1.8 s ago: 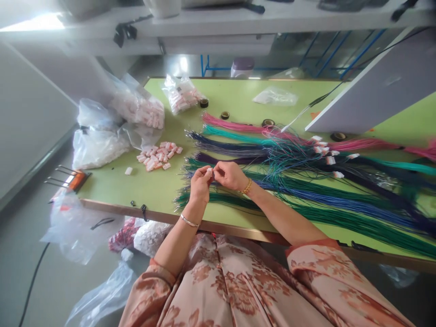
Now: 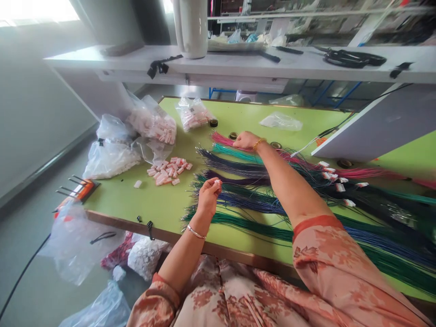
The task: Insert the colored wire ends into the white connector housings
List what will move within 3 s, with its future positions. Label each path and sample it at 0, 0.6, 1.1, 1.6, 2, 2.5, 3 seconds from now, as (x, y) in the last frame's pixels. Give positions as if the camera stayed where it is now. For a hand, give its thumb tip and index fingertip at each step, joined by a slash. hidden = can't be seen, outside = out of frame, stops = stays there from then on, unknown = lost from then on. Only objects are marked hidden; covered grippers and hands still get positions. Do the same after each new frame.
thin teal wire: (233, 144) (208, 162) (226, 180) stops
right hand: (235, 147)/(238, 149) (211, 164)/(211, 166) (228, 183)/(229, 185) stops

